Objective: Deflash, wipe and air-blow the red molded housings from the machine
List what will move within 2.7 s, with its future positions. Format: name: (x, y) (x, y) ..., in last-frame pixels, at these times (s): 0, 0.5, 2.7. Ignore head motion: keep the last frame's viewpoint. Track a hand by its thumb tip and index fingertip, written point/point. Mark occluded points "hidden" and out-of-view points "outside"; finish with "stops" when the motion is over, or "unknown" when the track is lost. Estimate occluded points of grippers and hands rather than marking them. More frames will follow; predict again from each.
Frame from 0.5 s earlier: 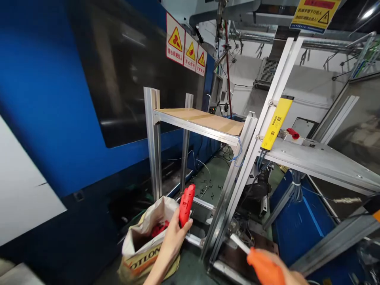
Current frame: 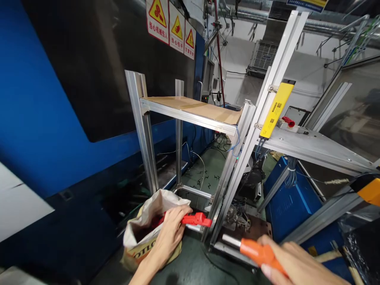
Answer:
red molded housing with black grip: (193, 219) (186, 205) hidden
orange air blow gun: hidden (254, 242) (289, 154)
left hand: (186, 222)/(192, 212) (192, 219)/(187, 202) unknown

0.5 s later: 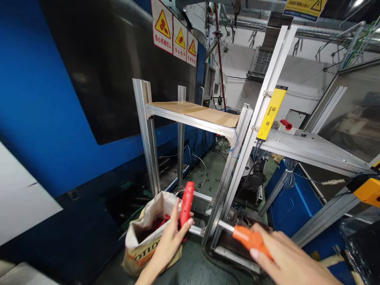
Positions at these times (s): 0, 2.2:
orange air blow gun: (251, 240) (285, 156)
right hand: (253, 261)/(246, 247) (282, 158)/(281, 153)

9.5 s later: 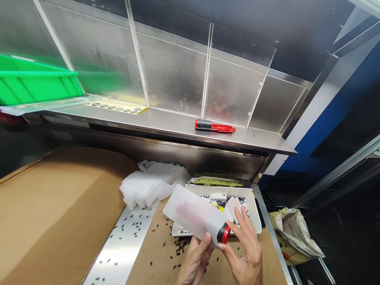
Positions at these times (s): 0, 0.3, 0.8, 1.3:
red molded housing with black grip: (203, 221) (207, 231) (195, 267) outside
white foam sleeve: (194, 214) (198, 228) (193, 259) outside
left hand: (207, 231)/(209, 218) (191, 237)/(214, 228) (189, 255)/(199, 251) outside
right hand: (221, 241)/(227, 223) (214, 248)/(215, 229) (212, 268)/(209, 256) outside

